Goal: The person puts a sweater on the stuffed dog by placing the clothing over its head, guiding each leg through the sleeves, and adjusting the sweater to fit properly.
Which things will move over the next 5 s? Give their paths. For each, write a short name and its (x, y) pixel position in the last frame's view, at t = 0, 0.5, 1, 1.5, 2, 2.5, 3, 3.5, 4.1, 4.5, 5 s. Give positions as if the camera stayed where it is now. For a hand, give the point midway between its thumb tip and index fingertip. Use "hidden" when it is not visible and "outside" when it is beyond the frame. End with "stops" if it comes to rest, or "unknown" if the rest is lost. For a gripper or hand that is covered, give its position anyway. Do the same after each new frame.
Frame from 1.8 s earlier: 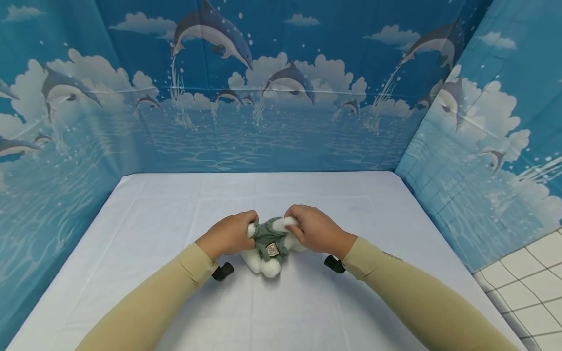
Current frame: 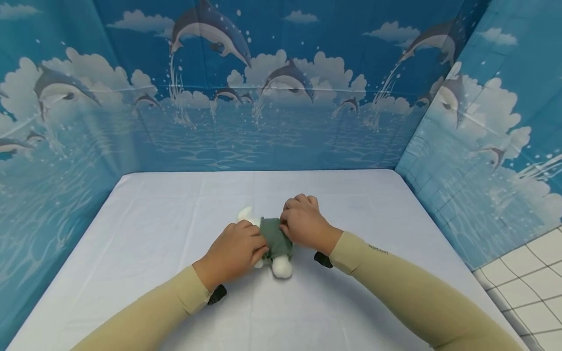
left hand: (275, 250) (274, 239) (273, 247) (272, 249) (267, 246) (265, 242) (265, 239) (261, 238) (266, 244) stops
right hand: (291, 228) (296, 229) (289, 230) (293, 230) (296, 231) (289, 230) (291, 226) (295, 225) (299, 231) (299, 235) (301, 237)

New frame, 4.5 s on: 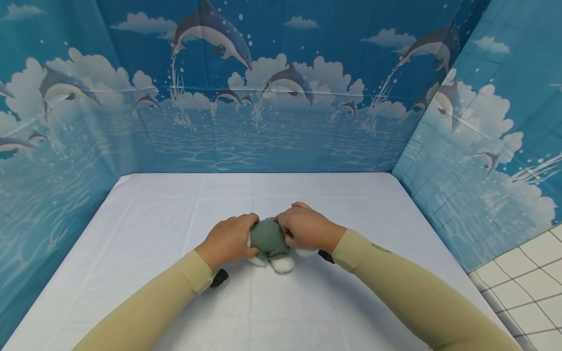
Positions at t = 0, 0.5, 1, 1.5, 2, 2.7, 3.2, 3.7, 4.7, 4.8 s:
white stuffed dog: (275, 240) (276, 239) (276, 237) (275, 239) (275, 237) (274, 237) (269, 232) (266, 232) (268, 221) (269, 222)
green dog sweater: (269, 238) (269, 237) (269, 234) (268, 237) (263, 235) (262, 231) (256, 212) (256, 210) (280, 198) (281, 198)
left hand: (266, 240) (267, 242) (264, 234) (263, 238) (260, 234) (285, 245) (274, 237) (270, 236) (268, 213) (269, 209)
right hand: (298, 235) (299, 238) (301, 226) (299, 229) (295, 217) (297, 214) (285, 222) (281, 229) (288, 211) (290, 210)

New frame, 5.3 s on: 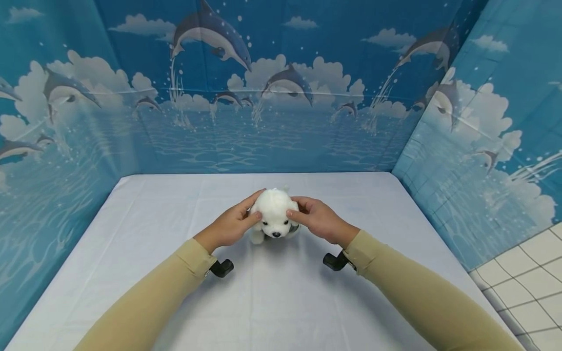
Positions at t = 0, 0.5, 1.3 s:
green dog sweater: (292, 227) (280, 227) hidden
right hand: (294, 206) (295, 191) unknown

